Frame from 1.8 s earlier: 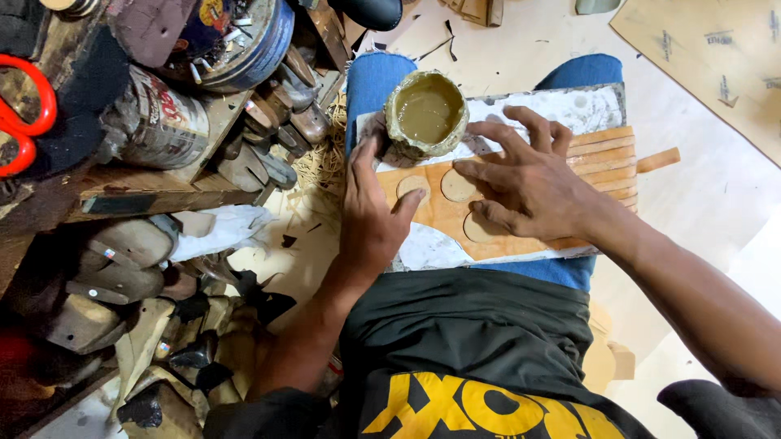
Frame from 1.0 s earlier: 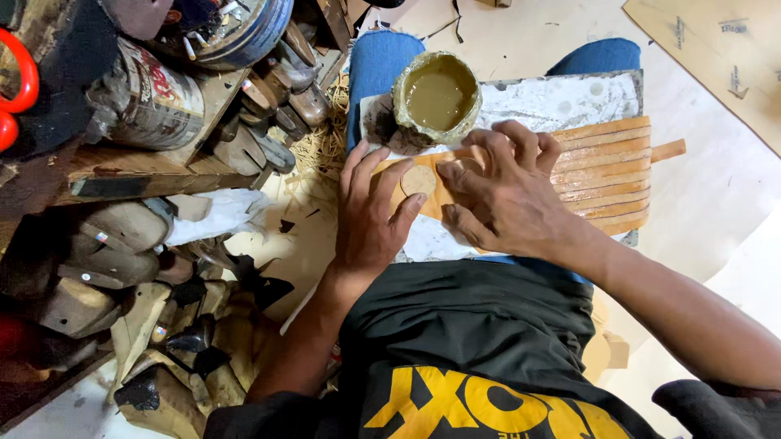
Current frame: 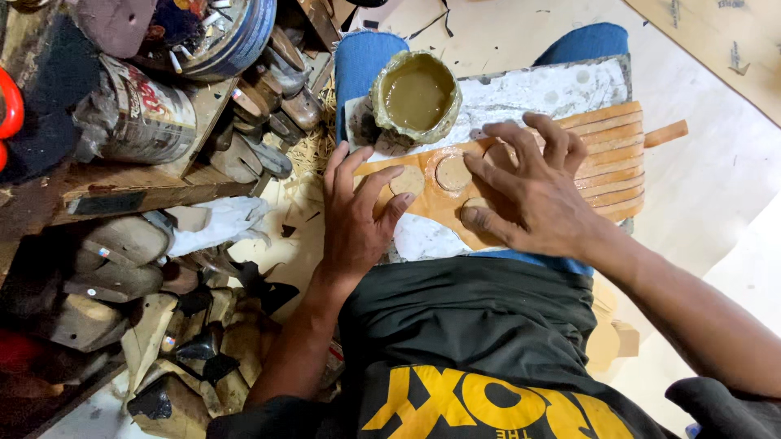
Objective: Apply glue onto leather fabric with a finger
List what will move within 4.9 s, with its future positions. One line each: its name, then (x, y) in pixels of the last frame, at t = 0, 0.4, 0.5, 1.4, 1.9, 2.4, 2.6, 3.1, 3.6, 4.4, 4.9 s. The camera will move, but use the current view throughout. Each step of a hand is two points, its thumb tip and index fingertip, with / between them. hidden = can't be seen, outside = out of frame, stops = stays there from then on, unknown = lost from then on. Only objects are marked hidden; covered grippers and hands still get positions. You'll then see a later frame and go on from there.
right hand: (465, 217)/(463, 160) (441, 247)/(467, 189) (433, 247)/(448, 187) (462, 237)/(435, 181) (462, 222)/(444, 160) (450, 218)/(435, 150) (454, 228)/(462, 154) (466, 232)/(444, 173) (445, 225)/(432, 169) (449, 109)/(442, 64) (459, 135)/(458, 92)

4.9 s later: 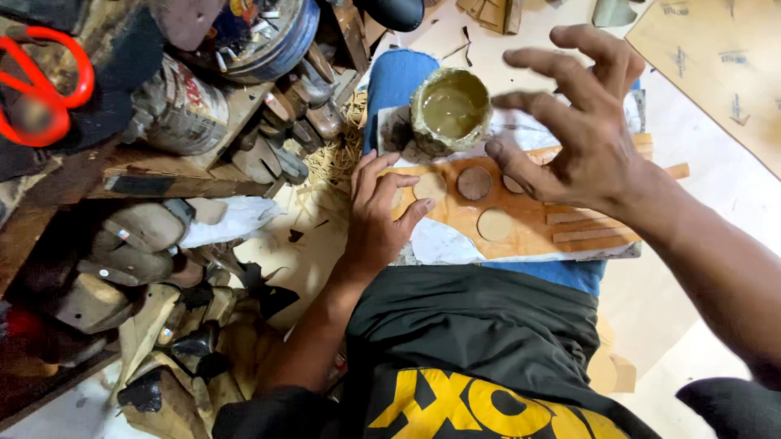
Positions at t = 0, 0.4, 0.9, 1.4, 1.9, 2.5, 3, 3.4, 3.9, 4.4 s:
tan leather piece with discs and slits: (519, 200) (518, 196) (527, 192) stops
right hand: (490, 141)/(493, 103) (521, 234)/(528, 229) (525, 236)/(504, 214) (510, 269)/(512, 225) (487, 259)/(470, 230) (525, 253)/(508, 247) (540, 255)/(528, 219) (507, 269)/(507, 222) (494, 265)/(492, 223) (485, 266)/(474, 213)

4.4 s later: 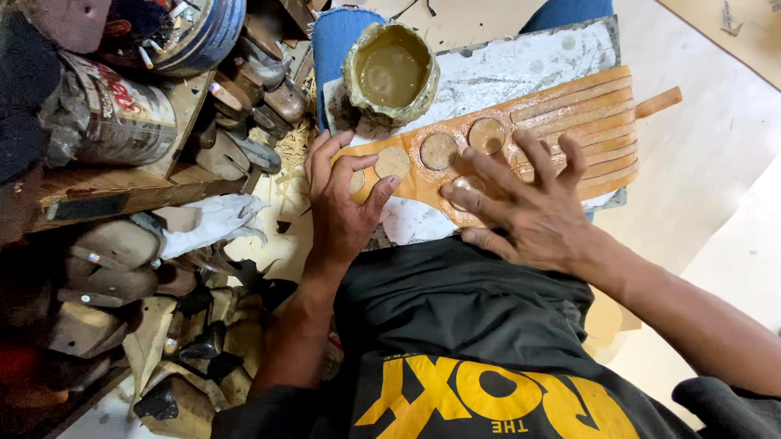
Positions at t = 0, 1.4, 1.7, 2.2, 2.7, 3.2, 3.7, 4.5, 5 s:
tan leather piece with discs and slits: (493, 154) (496, 149) (495, 151) (493, 149) (495, 149) (490, 144) (513, 146) (507, 157) (614, 128)
left hand: (394, 176)/(374, 162) (392, 174)/(372, 162) (391, 175)/(370, 162) (385, 173)/(370, 163) (456, 250)/(457, 223) (520, 346)/(548, 317) (458, 331)/(470, 294) (340, 185)/(323, 151) (429, 177)/(426, 168)
right hand: (463, 239)/(444, 184) (479, 233)/(481, 175) (477, 243)/(484, 203) (450, 241)/(441, 184) (480, 228)/(484, 177) (480, 226)/(494, 172) (679, 138)/(706, 105) (665, 142)/(722, 118) outside

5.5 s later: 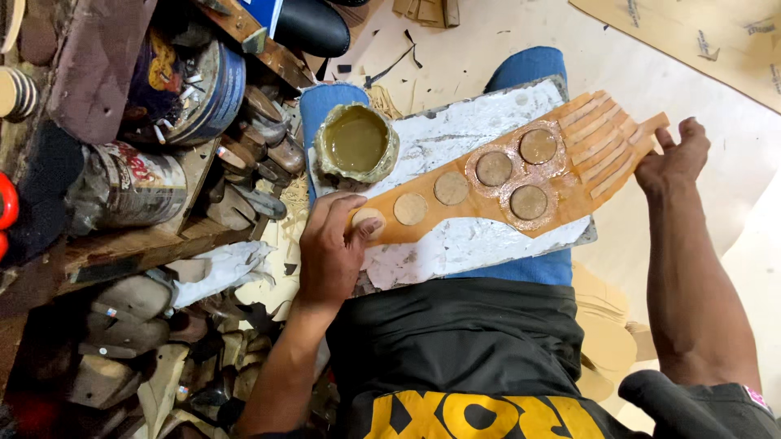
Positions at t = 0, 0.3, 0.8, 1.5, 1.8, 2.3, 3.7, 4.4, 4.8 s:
tan leather piece with discs and slits: (512, 178) (494, 184) (457, 192) (452, 202) (462, 198) (463, 194) (467, 186) stops
left hand: (372, 217)/(363, 198) (367, 223)/(373, 217) (380, 232)/(364, 227) (389, 239)/(375, 228) (382, 231)/(376, 228) (380, 230)/(376, 229) (376, 230)/(385, 219) (379, 228)/(381, 221) (376, 230)/(388, 218)
right hand: (684, 124)/(679, 129) (675, 118)/(701, 111) (430, 189)/(402, 124) (388, 165)/(389, 131) (428, 159)/(445, 159) (477, 183)/(445, 176) (485, 218)/(457, 210) (454, 252)/(469, 199) (448, 244)/(428, 207)

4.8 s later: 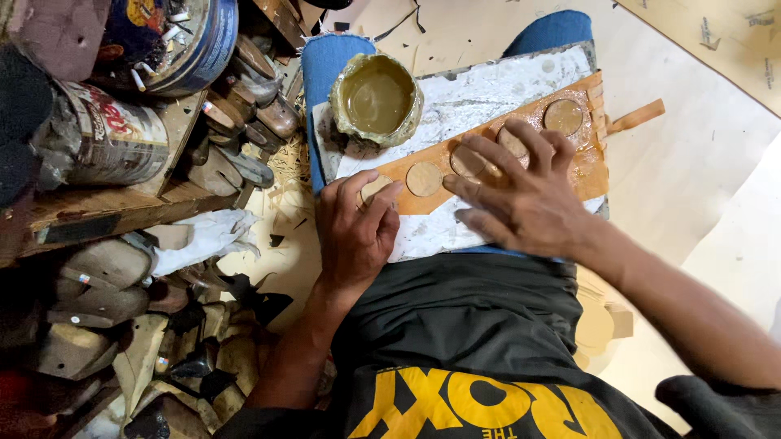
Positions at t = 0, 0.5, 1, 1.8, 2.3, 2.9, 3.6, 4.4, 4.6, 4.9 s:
right hand: (462, 217)/(443, 177) (464, 217)/(463, 144) (464, 220)/(453, 145) (472, 211)/(457, 160) (389, 161)/(374, 100) (431, 142)/(453, 133) (461, 205)/(468, 140) (473, 191)/(454, 139) (474, 212)/(474, 145) (442, 228)/(445, 170)

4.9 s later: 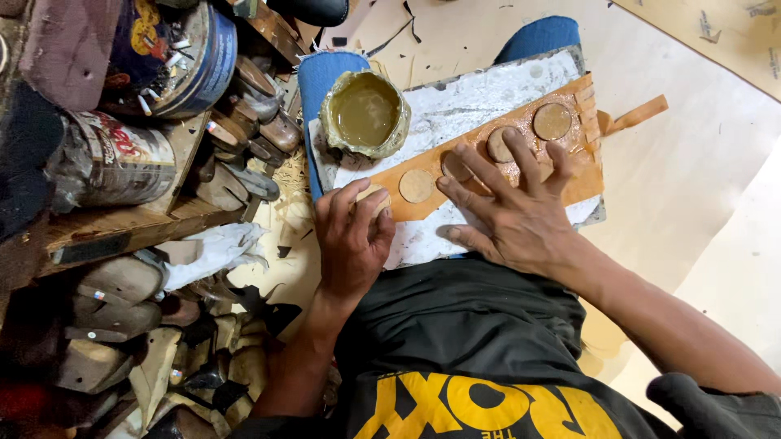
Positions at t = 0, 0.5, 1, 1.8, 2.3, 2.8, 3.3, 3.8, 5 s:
tan leather piece with discs and slits: (488, 160) (489, 159) (488, 159) (490, 158) (481, 173) (477, 176) (477, 166) (479, 164) (484, 167)
right hand: (440, 235)/(440, 177) (474, 204)/(478, 156) (445, 197)/(442, 152) (483, 208)/(477, 175) (427, 143)/(408, 118) (392, 149)/(363, 88) (462, 176)/(473, 177) (437, 196)/(421, 167) (438, 209)/(436, 212)

